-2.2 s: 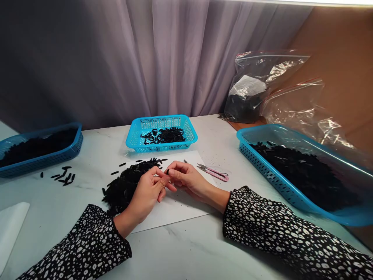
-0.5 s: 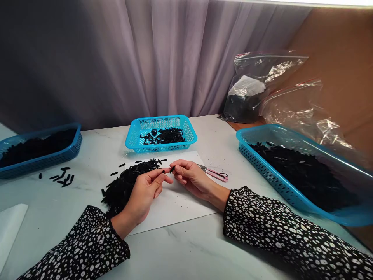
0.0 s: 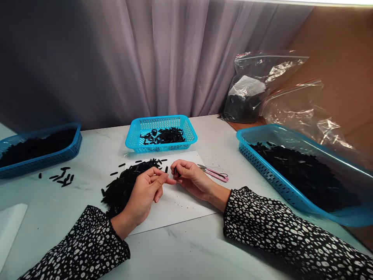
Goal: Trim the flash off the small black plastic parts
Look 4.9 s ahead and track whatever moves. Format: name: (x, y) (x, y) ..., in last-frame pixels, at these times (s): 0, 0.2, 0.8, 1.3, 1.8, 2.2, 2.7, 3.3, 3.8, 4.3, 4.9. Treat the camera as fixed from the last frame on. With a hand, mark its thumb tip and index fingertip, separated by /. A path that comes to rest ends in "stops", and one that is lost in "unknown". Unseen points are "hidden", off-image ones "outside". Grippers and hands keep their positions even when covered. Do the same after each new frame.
small black plastic part: hidden hidden hidden hidden (164, 175) (170, 169) (169, 169) (170, 171) (170, 174) (172, 172) (173, 170)
left hand: (170, 172)/(164, 179) (169, 173)/(166, 181) (164, 189)/(167, 174) (167, 169)/(161, 176) (168, 172)/(163, 180) (162, 183)/(159, 162) (159, 166)/(155, 161) (169, 172)/(159, 166) (159, 178)/(160, 169) (150, 173)/(158, 179) (162, 166)/(161, 171)
right hand: (174, 166)/(172, 170) (175, 162)/(175, 172) (174, 165)/(174, 168) (174, 164)/(176, 170) (165, 178)/(168, 179) (171, 169)/(173, 172) (171, 172)/(172, 167) (170, 167)/(169, 173) (172, 168)/(173, 171) stops

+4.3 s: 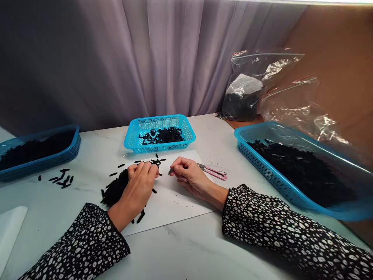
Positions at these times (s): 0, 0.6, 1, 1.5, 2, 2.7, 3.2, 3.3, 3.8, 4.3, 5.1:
handful of black plastic parts: hidden (154, 180) (153, 178) (153, 179) (155, 181) (160, 187) (157, 178) (156, 176) (153, 175) (152, 174) (158, 188)
left hand: (149, 173)/(157, 178) (161, 166)/(160, 170) (169, 173)/(169, 174) (164, 175)/(168, 178) (160, 176)/(165, 182) (170, 174)/(167, 183) (172, 177)/(168, 175) (171, 175)/(165, 173) (168, 172)/(163, 171) (166, 170)/(161, 166) (167, 169)/(174, 179)
right hand: (172, 165)/(174, 168) (172, 165)/(171, 168) (171, 166)/(172, 169) (168, 168)/(170, 170) (165, 176)/(170, 175) (169, 174)/(173, 172) (170, 172)/(173, 170) (171, 168)/(174, 168) (169, 172)/(172, 169) (165, 173)/(165, 172) (170, 169)/(168, 168)

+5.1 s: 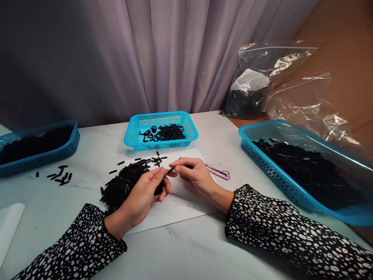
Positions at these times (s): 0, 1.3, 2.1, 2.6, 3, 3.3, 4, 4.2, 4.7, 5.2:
handful of black plastic parts: (159, 187) (161, 178) (155, 169) (157, 168) (154, 170) (152, 171) (154, 174) (154, 176) (153, 172) (154, 172)
small bunch of black plastic parts: (188, 166) hidden (185, 167) (185, 169) (185, 170) (184, 171) (181, 175) stops
left hand: (169, 167)/(175, 178) (172, 165)/(173, 167) (169, 165)/(167, 157) (167, 168)/(167, 159) (168, 166)/(164, 155) (166, 165)/(163, 160) (170, 170)/(164, 163) (172, 173)/(166, 164) (168, 165)/(163, 157) (168, 165)/(167, 159)
right hand: (172, 168)/(170, 166) (172, 156)/(165, 157) (177, 152)/(178, 165) (170, 160)/(170, 165) (171, 161)/(168, 162) (173, 159)/(167, 160) (171, 158)/(172, 168) (169, 164)/(172, 169) (172, 162)/(172, 164) (170, 160)/(169, 167)

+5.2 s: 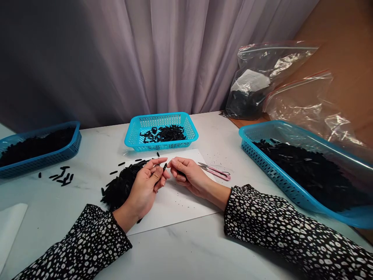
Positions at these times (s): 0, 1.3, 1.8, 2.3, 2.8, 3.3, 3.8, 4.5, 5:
handful of black plastic parts: (154, 173) (157, 172) (156, 177) (154, 182) (156, 182) (159, 183) (159, 184) (158, 187) (159, 187)
small bunch of black plastic parts: (181, 174) hidden hidden (183, 163) (182, 163) hidden hidden (186, 168) (182, 166)
left hand: (168, 166)/(167, 160) (168, 171)/(165, 157) (162, 163)/(163, 161) (161, 161)/(163, 169) (167, 164)/(163, 173) (169, 167)/(165, 177) (168, 167)/(168, 161) (170, 168)/(170, 173) (172, 170)/(171, 177)
right hand: (170, 161)/(169, 168) (169, 160)/(171, 168) (175, 153)/(172, 161) (169, 164)/(166, 166) (169, 162)/(167, 158) (171, 157)/(169, 167) (173, 159)/(169, 162) (177, 156)/(180, 166) (167, 167)/(167, 169)

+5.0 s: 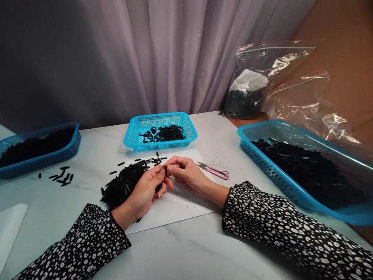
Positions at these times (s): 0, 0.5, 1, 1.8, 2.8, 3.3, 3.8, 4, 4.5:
handful of black plastic parts: (159, 187) (159, 178) (160, 186) (159, 172) (158, 180) (157, 184) hidden hidden hidden
small black plastic part: (166, 170) (172, 165) (171, 165) hidden hidden hidden hidden hidden hidden
left hand: (171, 169)/(170, 177) (171, 176)/(170, 167) (170, 170)/(171, 169) (167, 168)/(169, 161) (167, 168)/(160, 166) (166, 167)/(163, 166) (165, 167)/(163, 162) stops
right hand: (166, 167)/(166, 169) (173, 159)/(169, 163) (170, 160)/(167, 165) (187, 121)/(193, 135) (168, 158)/(167, 166) (166, 162)/(170, 169) (169, 160)/(166, 162) stops

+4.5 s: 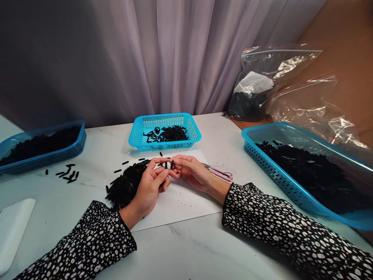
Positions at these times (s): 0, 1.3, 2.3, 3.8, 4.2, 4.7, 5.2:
left hand: (171, 169)/(169, 162) (168, 166)/(166, 163) (169, 167)/(167, 165) (170, 170)/(165, 156) (170, 165)/(165, 160) (170, 166)/(173, 169) (171, 166)/(166, 172)
right hand: (173, 160)/(171, 163) (171, 167)/(173, 167) (171, 169)/(174, 170) (177, 154)/(172, 158) (177, 156)/(171, 158) (173, 161)/(167, 167) (169, 167)/(166, 168)

